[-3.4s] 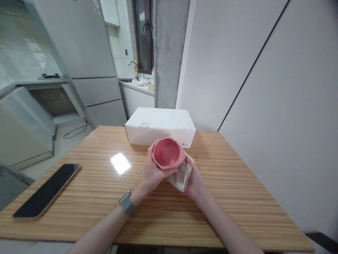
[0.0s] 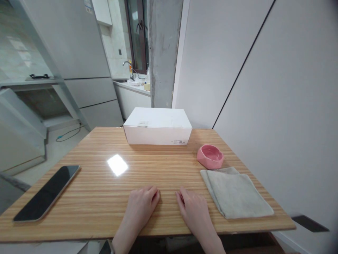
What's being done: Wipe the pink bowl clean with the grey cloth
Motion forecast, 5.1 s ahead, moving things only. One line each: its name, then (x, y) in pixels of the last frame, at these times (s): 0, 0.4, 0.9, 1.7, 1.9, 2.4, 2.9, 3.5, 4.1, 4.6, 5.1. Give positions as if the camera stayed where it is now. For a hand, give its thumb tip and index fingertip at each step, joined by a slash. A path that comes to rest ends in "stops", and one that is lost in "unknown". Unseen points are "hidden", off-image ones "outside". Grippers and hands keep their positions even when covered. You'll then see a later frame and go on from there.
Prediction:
pink bowl: (210, 157) (210, 157) (210, 157) (210, 157) (210, 157) (210, 157) (210, 157) (214, 157) (149, 151) (128, 151) (127, 152)
left hand: (157, 191)/(155, 199) (157, 191)/(155, 202) (158, 191)/(155, 202) (158, 192)/(155, 202) (158, 192)/(155, 202) (158, 192)/(156, 201) (158, 190)/(157, 197) (229, 173)/(209, 141) (158, 155)/(142, 136) (136, 153)/(120, 139) (183, 177)/(181, 164)
right hand: (178, 193)/(180, 200) (178, 194)/(180, 202) (179, 193)/(181, 202) (179, 194)/(181, 201) (179, 193)/(181, 201) (180, 193)/(180, 201) (180, 194)/(180, 199) (183, 196)/(181, 200) (181, 194)/(181, 201) (193, 196)/(193, 198) (221, 201)/(218, 197)

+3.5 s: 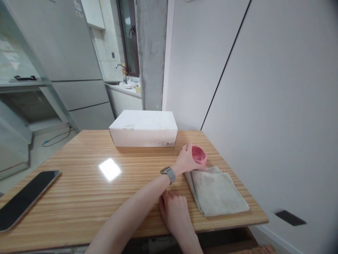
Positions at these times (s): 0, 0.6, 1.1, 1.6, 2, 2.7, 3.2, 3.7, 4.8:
pink bowl: (198, 157) (133, 152) (113, 153) stops
grey cloth: (215, 191) (215, 191) (215, 191) (215, 191) (178, 197) (83, 207) (75, 207) stops
left hand: (209, 172)/(193, 142) (141, 156)/(126, 138) (121, 155)/(105, 142) (164, 177)/(164, 164) (165, 197)/(166, 184) (77, 198)/(79, 185) (143, 196)/(142, 207) stops
right hand: (165, 196)/(163, 200) (164, 195)/(163, 201) (173, 195)/(174, 197) (199, 199)/(198, 196) (173, 218)/(168, 208) (182, 207)/(179, 206) (158, 194)/(158, 204) (158, 196)/(158, 206) (158, 197)/(158, 206)

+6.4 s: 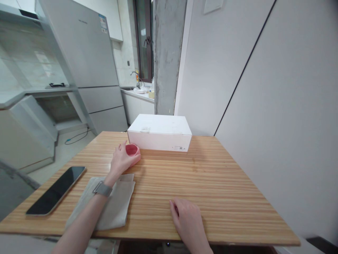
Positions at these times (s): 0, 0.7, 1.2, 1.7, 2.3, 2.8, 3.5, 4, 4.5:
pink bowl: (132, 154) (163, 158) (162, 158) (162, 158) (162, 158) (162, 158) (162, 169) hidden hidden
grey cloth: (107, 202) (107, 202) (107, 202) (101, 213) (182, 199) (194, 194) (167, 156) (162, 174) (168, 165)
left hand: (139, 152)/(127, 141) (171, 156)/(160, 143) (147, 173)/(145, 168) (93, 238)/(108, 218) (198, 238)/(201, 212) (165, 169)/(153, 144) (163, 161)/(163, 151) unknown
right hand: (174, 201)/(173, 211) (175, 202)/(175, 212) (175, 202)/(174, 212) (173, 202)/(174, 214) (204, 184)/(184, 186) (201, 190)/(197, 185) (171, 172)/(164, 160) (166, 192)/(157, 174) (165, 177)/(158, 168)

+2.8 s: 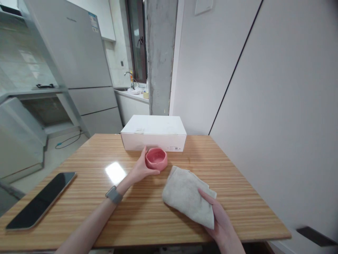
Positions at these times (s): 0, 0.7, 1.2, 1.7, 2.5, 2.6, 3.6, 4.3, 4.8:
pink bowl: (156, 159) (157, 171) hidden hidden (153, 176) (153, 177) (156, 177) (154, 178) (162, 169)
grey cloth: (189, 195) (160, 157) (155, 175) (161, 166) (162, 183) (164, 183) (165, 182) (163, 185) (171, 177)
left hand: (160, 170)/(147, 145) (157, 162)/(157, 152) unknown
right hand: (196, 190)/(192, 184) (165, 173)/(158, 161) (160, 195)/(151, 176) (160, 178)/(152, 170) (162, 187)/(156, 185) (160, 191)/(156, 186) (160, 193)/(156, 186) (159, 191)/(156, 186) (167, 186)/(163, 181)

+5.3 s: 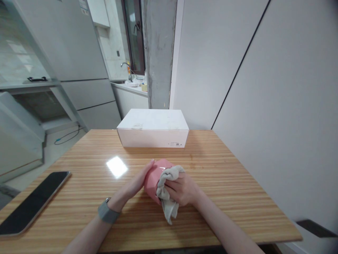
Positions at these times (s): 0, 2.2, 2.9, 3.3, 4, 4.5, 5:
pink bowl: (156, 181) (159, 176) (159, 175) (162, 165) (160, 171) (162, 166) (167, 167)
grey cloth: (168, 193) (172, 183) (171, 182) (174, 173) (177, 161) (177, 163) (179, 159)
left hand: (155, 159)/(166, 166) (159, 166)/(164, 159) (157, 162)/(167, 162) (166, 177)/(159, 149) (148, 153)/(168, 161) (154, 157)/(159, 151) (165, 171)/(163, 151)

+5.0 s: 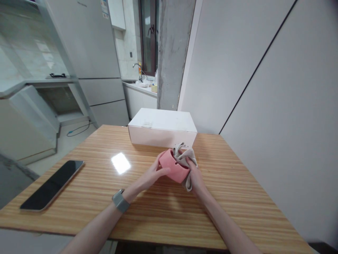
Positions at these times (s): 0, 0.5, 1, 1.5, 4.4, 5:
pink bowl: (174, 167) (174, 170) (175, 170) (174, 171) (177, 168) (163, 157)
grey cloth: (186, 160) (185, 160) (184, 160) (183, 160) (188, 158) (174, 161)
left hand: (172, 170)/(171, 151) (175, 185)/(172, 153) (177, 185)/(172, 151) (178, 187)/(172, 151) (181, 183)/(176, 148) (176, 171)/(164, 144)
right hand: (185, 156)/(180, 152) (184, 156)/(179, 152) (184, 157)/(180, 154) (183, 157)/(178, 155) (186, 155)/(182, 152) (175, 171)/(171, 157)

